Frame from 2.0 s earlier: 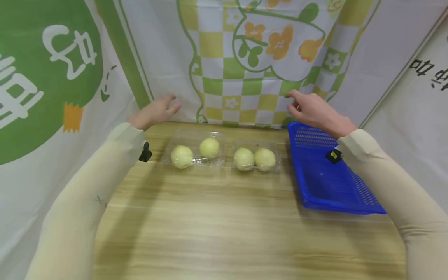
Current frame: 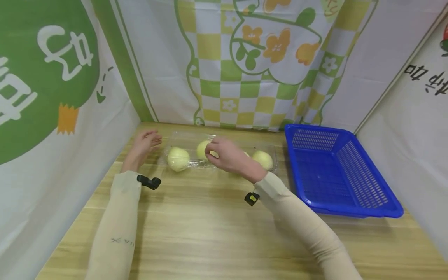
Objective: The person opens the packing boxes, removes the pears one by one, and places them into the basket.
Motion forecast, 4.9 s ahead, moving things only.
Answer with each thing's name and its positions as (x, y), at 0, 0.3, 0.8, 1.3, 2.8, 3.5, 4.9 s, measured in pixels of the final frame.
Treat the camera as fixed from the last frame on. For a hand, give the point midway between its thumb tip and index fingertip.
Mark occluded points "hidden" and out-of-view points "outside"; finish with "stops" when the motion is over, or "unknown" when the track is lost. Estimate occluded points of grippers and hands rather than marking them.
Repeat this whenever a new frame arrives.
left hand: (153, 132) (155, 137) (158, 140) (162, 142) (162, 149) stops
right hand: (202, 155) (200, 163) (198, 165) (198, 166) (201, 166) (197, 165) (193, 158)

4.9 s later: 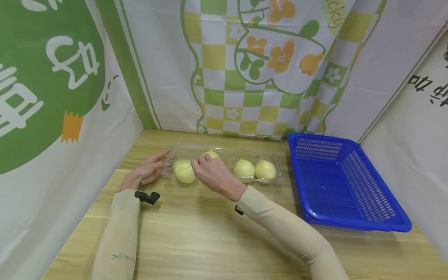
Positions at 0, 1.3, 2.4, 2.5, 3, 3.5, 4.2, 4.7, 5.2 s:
right hand: (197, 166) (190, 157) (197, 136) (199, 134) (196, 127) (202, 121) (213, 118) (219, 115) (231, 119)

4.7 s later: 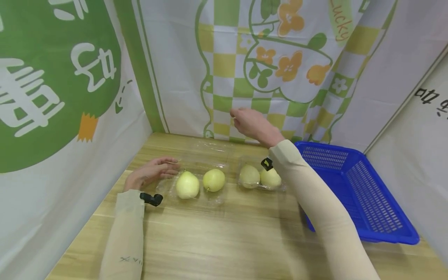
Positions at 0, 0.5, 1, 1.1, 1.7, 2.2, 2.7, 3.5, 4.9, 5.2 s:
left hand: (170, 163) (171, 163) (169, 164) (169, 164) (170, 163) (170, 160) (170, 155) (184, 156) (196, 181) (200, 184)
right hand: (227, 120) (239, 124) (254, 128) (257, 129) (282, 136) (296, 139) (317, 149) (348, 157) (364, 175) (360, 176)

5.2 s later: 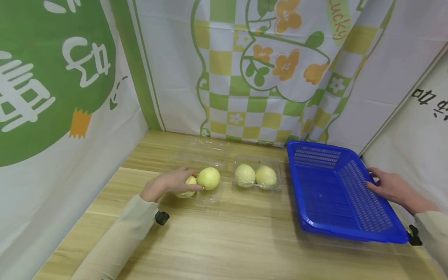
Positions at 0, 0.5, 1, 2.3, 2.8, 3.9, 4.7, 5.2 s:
pale yellow pear: (186, 186) (186, 186) (185, 187) (193, 171) (207, 165) (245, 159) (266, 155) (281, 153)
blue plastic basket: (338, 191) (334, 190) (329, 189) stops
left hand: (194, 182) (195, 182) (194, 185) (199, 167) (213, 161) (250, 155) (270, 150) (284, 149)

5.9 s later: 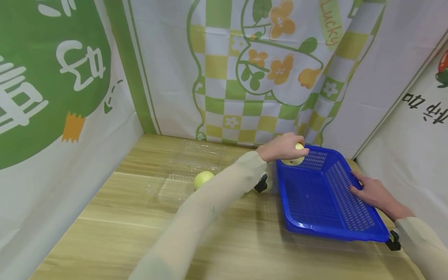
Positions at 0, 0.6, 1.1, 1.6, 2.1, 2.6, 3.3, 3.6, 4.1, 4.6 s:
pale yellow pear: (294, 154) (303, 156) (314, 159) (322, 165) (324, 177) (325, 177) (323, 184) (320, 180) stops
left hand: (297, 151) (303, 153) (313, 153) (323, 158) (325, 170) (327, 169) (322, 172) (322, 170) (324, 167) (324, 162)

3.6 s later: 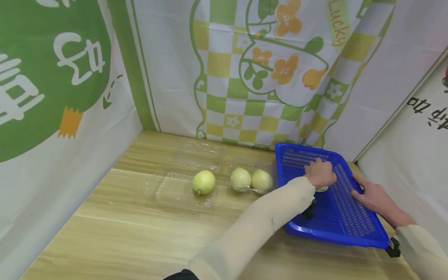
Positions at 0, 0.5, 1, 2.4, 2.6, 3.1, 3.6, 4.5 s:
left hand: (323, 172) (326, 169) (326, 165) (296, 151) (288, 148) (272, 153) (261, 157) (232, 164)

